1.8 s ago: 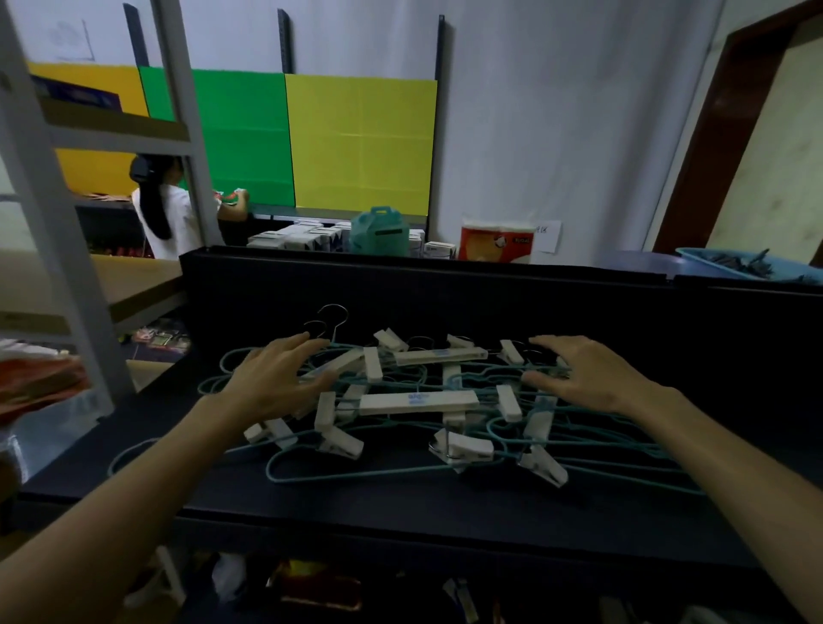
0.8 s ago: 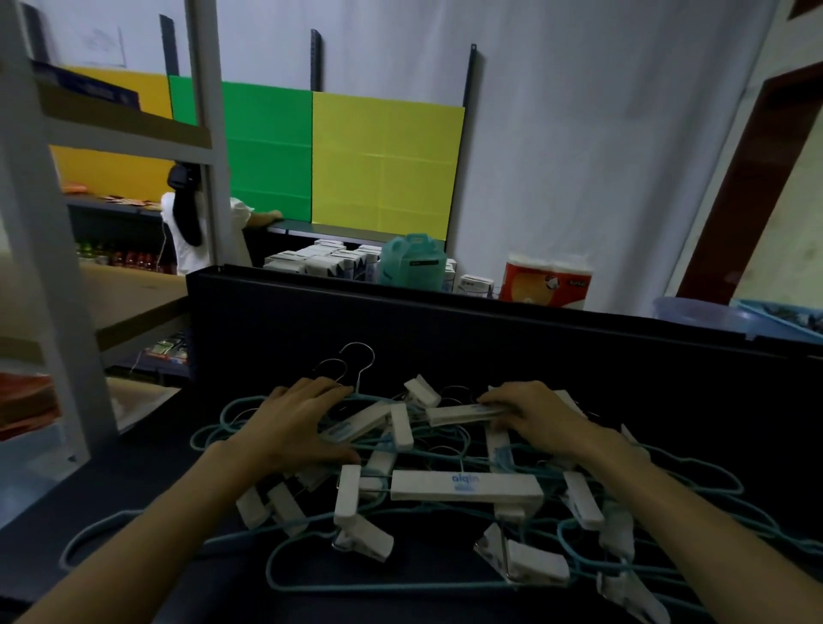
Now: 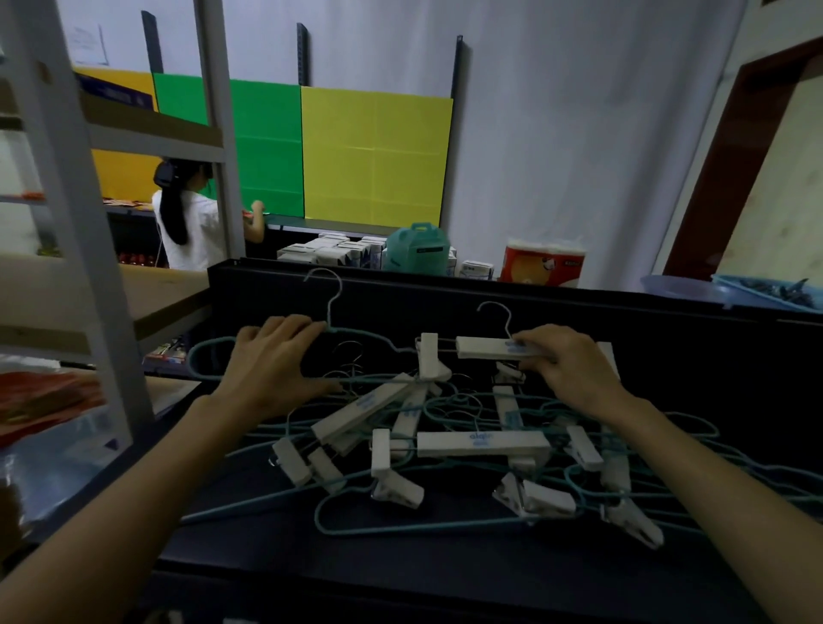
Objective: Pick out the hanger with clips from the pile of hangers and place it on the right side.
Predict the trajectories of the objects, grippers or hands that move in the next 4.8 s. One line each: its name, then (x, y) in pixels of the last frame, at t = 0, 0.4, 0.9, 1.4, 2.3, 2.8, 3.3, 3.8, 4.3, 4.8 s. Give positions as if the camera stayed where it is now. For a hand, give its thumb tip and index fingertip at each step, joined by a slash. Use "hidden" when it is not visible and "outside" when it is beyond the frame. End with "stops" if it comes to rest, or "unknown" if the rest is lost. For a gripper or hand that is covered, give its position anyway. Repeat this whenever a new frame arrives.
teal plain hanger: (321, 354) (336, 356) (511, 367) outside outside outside outside stops
white clip hanger: (509, 349) (518, 344) (733, 386) outside outside outside outside outside outside outside
left hand: (339, 389)/(319, 324) (362, 384)/(337, 318) (547, 401)/(515, 333) outside outside outside outside outside outside outside
right hand: (522, 360)/(514, 335) (532, 357)/(528, 329) (746, 409)/(748, 376) outside outside outside outside outside outside outside

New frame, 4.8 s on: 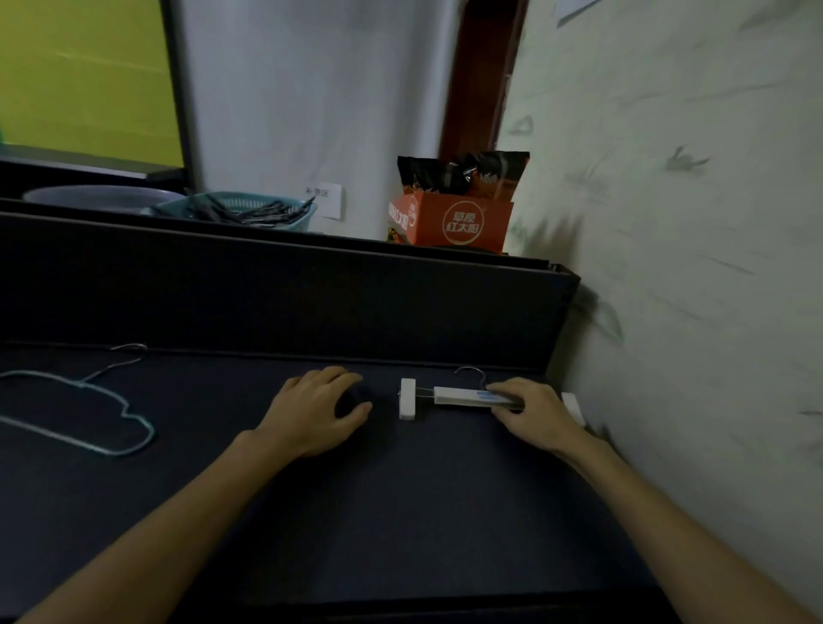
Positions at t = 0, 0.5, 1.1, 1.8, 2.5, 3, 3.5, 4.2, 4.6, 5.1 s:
left hand: (371, 404)/(363, 370) (351, 421)/(338, 380) (28, 502)/(36, 433) outside outside outside outside outside outside outside
right hand: (493, 408)/(486, 386) (459, 386)/(460, 346) (165, 416)/(180, 342) outside outside outside outside outside outside outside

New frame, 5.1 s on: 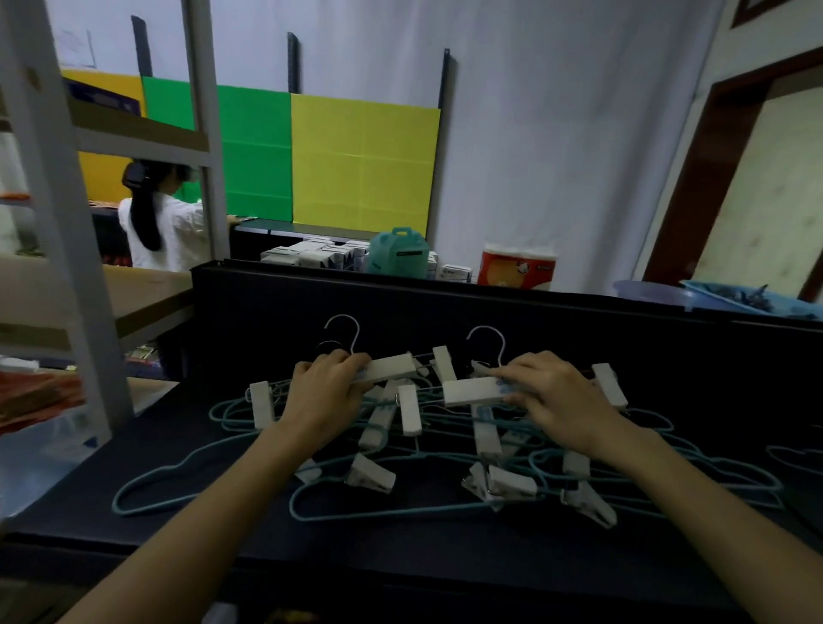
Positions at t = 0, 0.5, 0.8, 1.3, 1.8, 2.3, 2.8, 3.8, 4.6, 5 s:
white clip hanger: (502, 389) (688, 463) outside outside outside outside outside outside outside outside
white clip hanger: (358, 374) (500, 406) (627, 422) outside outside outside outside outside outside outside
left hand: (368, 375)/(370, 346) (514, 417)/(520, 382) (643, 435)/(648, 398) outside outside outside outside outside outside outside
right hand: (505, 393)/(491, 364) (694, 481)/(682, 441) outside outside outside outside outside outside outside outside

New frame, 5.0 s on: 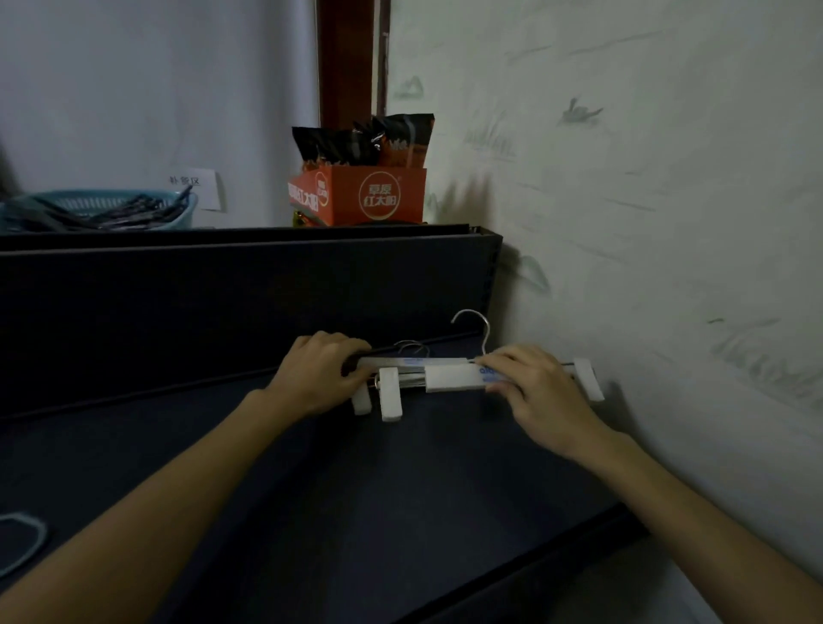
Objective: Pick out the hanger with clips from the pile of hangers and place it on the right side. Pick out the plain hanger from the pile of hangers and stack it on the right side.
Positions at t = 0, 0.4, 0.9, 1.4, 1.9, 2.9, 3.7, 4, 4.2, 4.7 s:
white clip hanger: (485, 376) (411, 360) (398, 361) stops
left hand: (372, 362)/(370, 340) (293, 371)/(292, 345) (293, 392)/(283, 364) (280, 424)/(262, 391) outside unknown
right hand: (491, 384)/(477, 357) (422, 358)/(406, 342) (407, 362)/(387, 343) (386, 355)/(374, 317) (107, 550)/(105, 448) unknown

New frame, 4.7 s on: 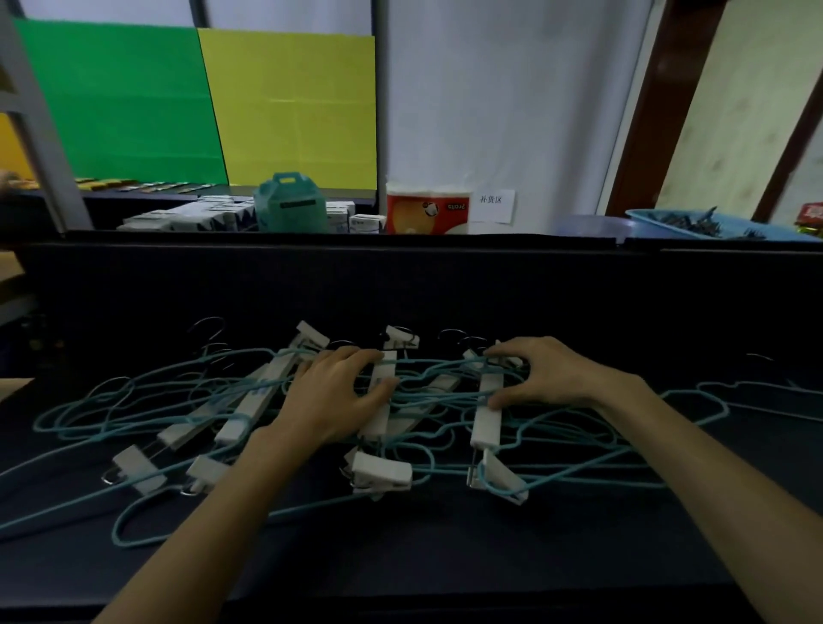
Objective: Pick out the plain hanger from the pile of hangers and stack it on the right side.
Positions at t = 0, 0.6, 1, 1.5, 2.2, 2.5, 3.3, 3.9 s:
teal plain hanger: (495, 380) (518, 351) (529, 368) (627, 404) outside outside outside outside
teal plain hanger: (386, 383) (388, 384) (402, 358) (449, 380) outside outside (801, 403) (797, 407)
left hand: (397, 377)/(379, 351) (408, 394)/(389, 356) (408, 383)/(386, 336) (456, 404)/(433, 348) outside/(796, 410) outside outside/(783, 373) outside/(794, 377)
right hand: (482, 402)/(479, 348) (515, 375)/(509, 311) (519, 394)/(520, 321) (601, 453)/(626, 351) outside outside outside outside

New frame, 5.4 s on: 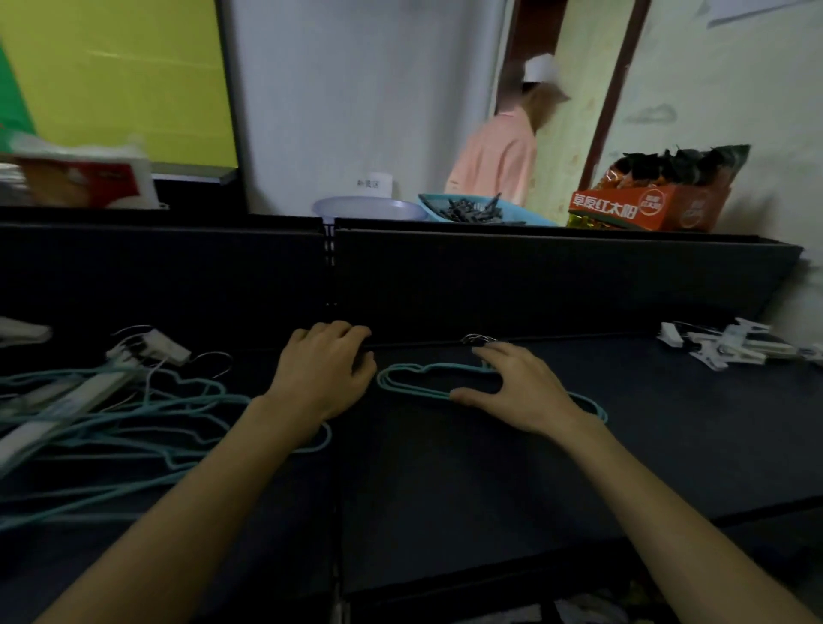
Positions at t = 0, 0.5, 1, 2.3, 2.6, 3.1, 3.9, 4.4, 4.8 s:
teal plain hanger: (148, 431) (148, 431) (148, 431) (159, 423) (157, 419) (126, 412) (93, 403) (124, 452) (306, 515)
teal plain hanger: hidden hidden hidden hidden hidden (40, 405) (53, 366) (131, 370) (236, 404)
left hand: (372, 352)/(367, 325) (124, 547)/(107, 493) outside outside outside (13, 405)/(26, 351) (45, 389)/(81, 326) (105, 418)/(150, 335) (225, 464)/(254, 361)
right hand: (449, 392)/(470, 344) (252, 512)/(279, 409) outside/(20, 466) (112, 480)/(120, 366) (107, 473)/(112, 358) (67, 471)/(86, 356) outside/(55, 341) outside/(86, 378) outside/(304, 431)

